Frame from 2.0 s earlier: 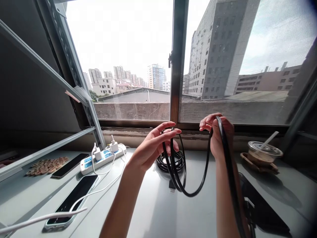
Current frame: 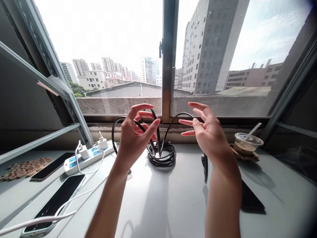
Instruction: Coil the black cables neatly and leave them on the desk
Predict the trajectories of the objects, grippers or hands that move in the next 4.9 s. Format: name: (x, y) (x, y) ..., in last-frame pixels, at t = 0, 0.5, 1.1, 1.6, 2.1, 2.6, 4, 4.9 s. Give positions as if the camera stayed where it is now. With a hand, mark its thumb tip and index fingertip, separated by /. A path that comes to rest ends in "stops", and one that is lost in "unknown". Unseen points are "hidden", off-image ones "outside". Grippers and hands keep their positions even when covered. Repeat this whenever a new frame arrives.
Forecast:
black HDMI cable: (158, 136) (169, 141) (179, 128) (164, 138) (166, 145) (183, 141) (182, 118) (172, 108)
left hand: (162, 121)/(154, 109) (172, 129)/(177, 124) (149, 109)/(150, 100) (155, 110)/(152, 104) (169, 132)/(163, 101) (176, 134)/(174, 112) (174, 127)/(175, 139) (160, 111)/(155, 130)
right hand: (190, 119)/(188, 104) (173, 119)/(173, 108) (194, 106)/(193, 94) (152, 139)/(155, 113) (175, 129)/(169, 110) (197, 133)/(181, 114) (200, 111)/(197, 103) (188, 110)/(187, 106)

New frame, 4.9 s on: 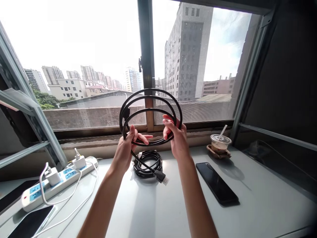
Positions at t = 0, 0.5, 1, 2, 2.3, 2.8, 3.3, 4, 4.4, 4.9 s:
black HDMI cable: (151, 120) (150, 147) (152, 142) (154, 139) (151, 147) (136, 154) (129, 154) (144, 152) (151, 136) (149, 154)
left hand: (139, 124)/(136, 142) (144, 136)/(126, 148) (133, 128)/(125, 149) (135, 128)/(128, 148) (141, 137)/(142, 140) (137, 128)/(148, 136) (132, 130)/(127, 148) (136, 125)/(138, 140) (143, 135)/(143, 143) (139, 149)/(137, 149)
right hand: (164, 121)/(164, 118) (155, 129)/(153, 117) (163, 125)/(157, 119) (163, 120)/(162, 117) (164, 121)/(165, 121) (162, 124)/(158, 120) (153, 127)/(148, 123) (145, 136)/(144, 130) (166, 117)/(168, 113) (155, 141)/(155, 139)

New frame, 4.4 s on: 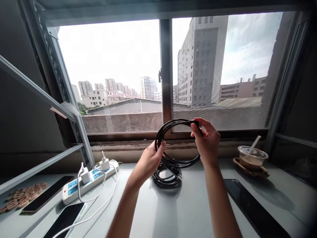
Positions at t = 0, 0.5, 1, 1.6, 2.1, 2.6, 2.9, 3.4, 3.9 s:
black HDMI cable: (178, 144) (169, 161) (167, 168) stops
left hand: (167, 142)/(166, 150) (158, 155)/(156, 155) (158, 159)/(153, 162) (146, 164)/(145, 169) (146, 170)/(142, 170) (146, 170)/(142, 171) (147, 171)/(144, 172) stops
right hand: (190, 125)/(191, 121) (174, 148)/(174, 146) (170, 158)/(170, 155) (174, 152)/(170, 155) (175, 154)/(173, 156) (176, 155)/(176, 155) (184, 160)/(186, 160) (181, 165)/(184, 165) (180, 164)/(183, 163)

